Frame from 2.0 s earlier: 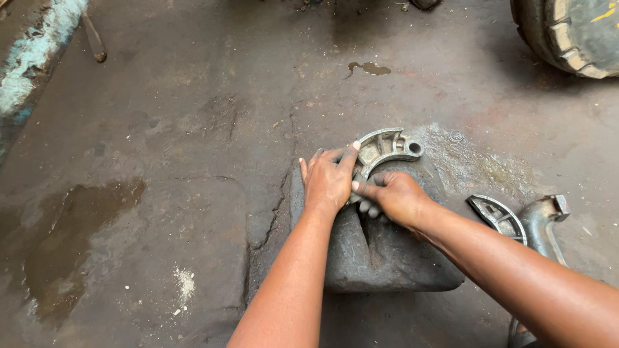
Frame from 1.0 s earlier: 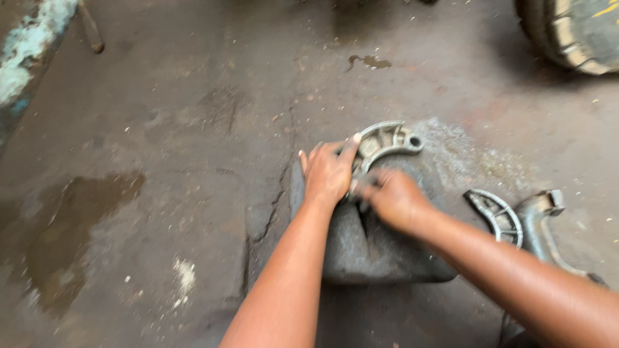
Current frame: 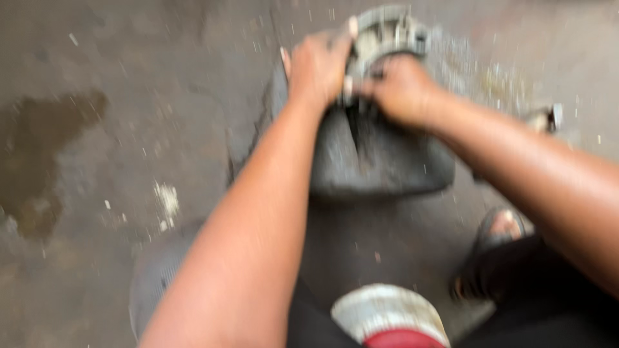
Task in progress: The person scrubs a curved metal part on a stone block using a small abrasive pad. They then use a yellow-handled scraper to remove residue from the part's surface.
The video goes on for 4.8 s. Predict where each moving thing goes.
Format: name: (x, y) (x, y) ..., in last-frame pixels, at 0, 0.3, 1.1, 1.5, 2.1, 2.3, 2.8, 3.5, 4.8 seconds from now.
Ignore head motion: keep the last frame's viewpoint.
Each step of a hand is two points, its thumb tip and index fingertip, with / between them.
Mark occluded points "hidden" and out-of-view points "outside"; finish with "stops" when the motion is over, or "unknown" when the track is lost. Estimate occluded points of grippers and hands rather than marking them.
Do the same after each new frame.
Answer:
curved metal brake shoe: (372, 39) (365, 54) (372, 29) (372, 27) (363, 38) (364, 40) (385, 56) (357, 113) (362, 29)
small grey abrasive pad: (352, 99) (356, 94) (350, 76) (349, 76) (348, 86) (353, 82) (352, 109) (351, 146) (351, 60)
left hand: (353, 31)/(342, 46) (350, 42)/(338, 50) (351, 17)/(332, 35) (352, 16)/(333, 30) (346, 26)/(331, 39) (346, 26)/(333, 38) (364, 47)/(347, 52) (414, 296)/(404, 287) (337, 40)/(325, 35)
right hand: (348, 86)/(356, 84) (352, 87)/(360, 94) (343, 82)/(363, 68) (337, 82)/(358, 59) (346, 83)/(359, 84) (347, 77)/(358, 76) (363, 101)/(362, 101) (342, 152)/(352, 141) (345, 66)/(352, 69)

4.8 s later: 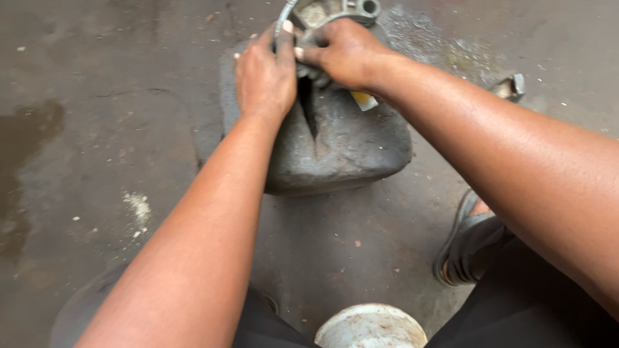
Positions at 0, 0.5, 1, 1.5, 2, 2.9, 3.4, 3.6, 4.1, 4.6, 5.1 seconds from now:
curved metal brake shoe: (311, 15) (297, 33) (313, 10) (310, 18) (307, 15) (308, 24) (307, 19) (307, 21) (306, 21) (309, 20) (310, 26)
small grey abrasive pad: (305, 48) (307, 51) (309, 55) (304, 61) (304, 66) (306, 76) (302, 75) (304, 74) (303, 77) (303, 80) (303, 91)
left hand: (286, 27)/(277, 24) (297, 34)/(284, 35) (285, 40)/(280, 26) (281, 43)/(278, 33) (279, 46)/(275, 34) (285, 48)/(282, 44) (284, 46)/(282, 39) (282, 47)/(281, 40) (282, 48)/(280, 42) (282, 50)/(279, 45) (280, 54)/(283, 51)
right hand: (299, 54)/(309, 57) (309, 45)/(319, 42) (300, 44)/(310, 54) (293, 64)/(306, 53) (294, 56)/(315, 54) (298, 67)/(319, 63) (292, 62)/(315, 57) (297, 65)/(319, 63) (293, 66)/(311, 66) (297, 68)/(313, 65) (292, 79)/(313, 56)

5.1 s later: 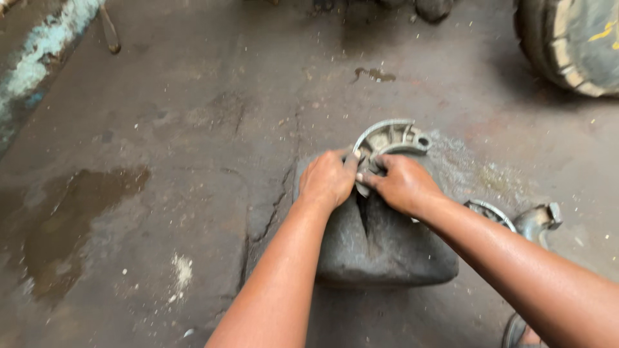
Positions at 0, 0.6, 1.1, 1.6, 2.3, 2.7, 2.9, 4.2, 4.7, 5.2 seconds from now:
small grey abrasive pad: (365, 184) (364, 174) (362, 182) (361, 182) (365, 180) (365, 176) (364, 180) (359, 175) (361, 169) (368, 156)
right hand: (359, 175)/(375, 158) (362, 175)/(373, 170) (358, 183)/(369, 167) (357, 182)/(372, 167) (360, 183)/(370, 173) (359, 180)/(374, 164) (355, 185)/(368, 173) (353, 183)/(364, 166) (355, 175)/(366, 164) (357, 161)/(370, 158)

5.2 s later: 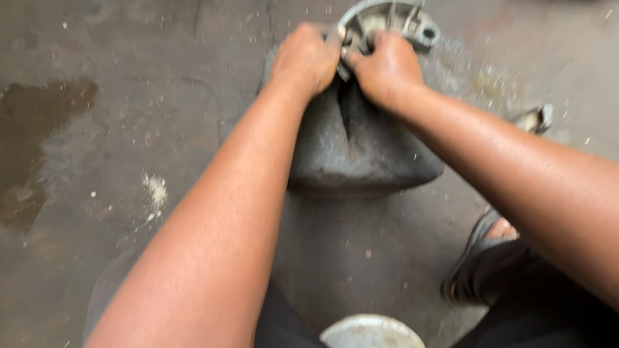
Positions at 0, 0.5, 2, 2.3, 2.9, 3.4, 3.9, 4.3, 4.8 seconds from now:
curved metal brake shoe: (379, 17) (378, 8) (340, 72) (343, 69) (345, 64) (362, 47) (366, 43) (365, 35) (368, 35)
small grey abrasive pad: (357, 46) (360, 42) (391, 41) (392, 27) (376, 47) (377, 68) (366, 79) (370, 69) (365, 57)
left hand: (335, 31)/(335, 33) (337, 26)/(338, 27) (299, 14)/(290, 52) (314, 37)/(283, 42) (349, 82)/(316, 69) (337, 89)/(331, 67) (337, 84)/(331, 61) (332, 82)/(333, 67) (330, 68)/(331, 57)
right hand: (342, 52)/(359, 50) (347, 49)/(357, 46) (389, 16)/(402, 28) (378, 28)/(400, 40) (365, 59)/(378, 38) (372, 75)/(379, 56) (364, 109)/(364, 92) (366, 100)/(367, 87) (369, 74)/(369, 62)

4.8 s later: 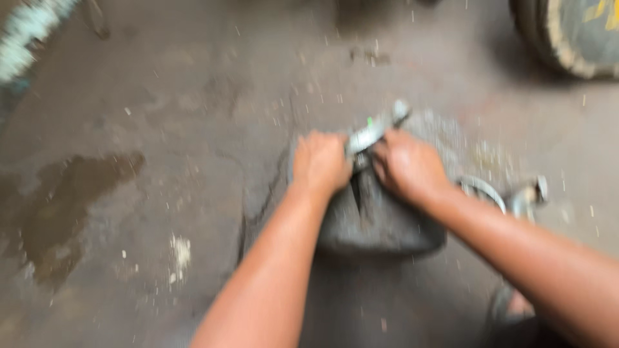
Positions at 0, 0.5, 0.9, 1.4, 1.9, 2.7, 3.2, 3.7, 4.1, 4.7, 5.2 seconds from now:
curved metal brake shoe: (373, 132) (373, 118) (374, 112) (372, 109) (374, 106) (376, 109) (375, 110) (377, 107) (381, 103) (374, 102) (374, 105)
small grey abrasive pad: (372, 147) (368, 138) (367, 131) (362, 134) (368, 128) (364, 138) (363, 139) (366, 138) (368, 136) (365, 130) (366, 130)
left hand: (344, 156)/(345, 147) (353, 138)/(351, 122) (345, 136)/(347, 120) (344, 136)/(346, 119) (347, 137)/(346, 120) (351, 139)/(347, 121) (351, 141)/(347, 121) (351, 136)/(349, 122) (350, 136)/(349, 124) (347, 133)/(347, 118) (350, 135)/(347, 118)
right hand: (376, 161)/(376, 151) (371, 147)/(370, 138) (372, 140)/(371, 133) (368, 139)/(365, 133) (375, 138)/(373, 130) (372, 141)/(368, 133) (374, 147)/(368, 138) (372, 145)/(371, 137) (376, 142)/(373, 133) (370, 138)/(368, 130) (371, 139)/(368, 130)

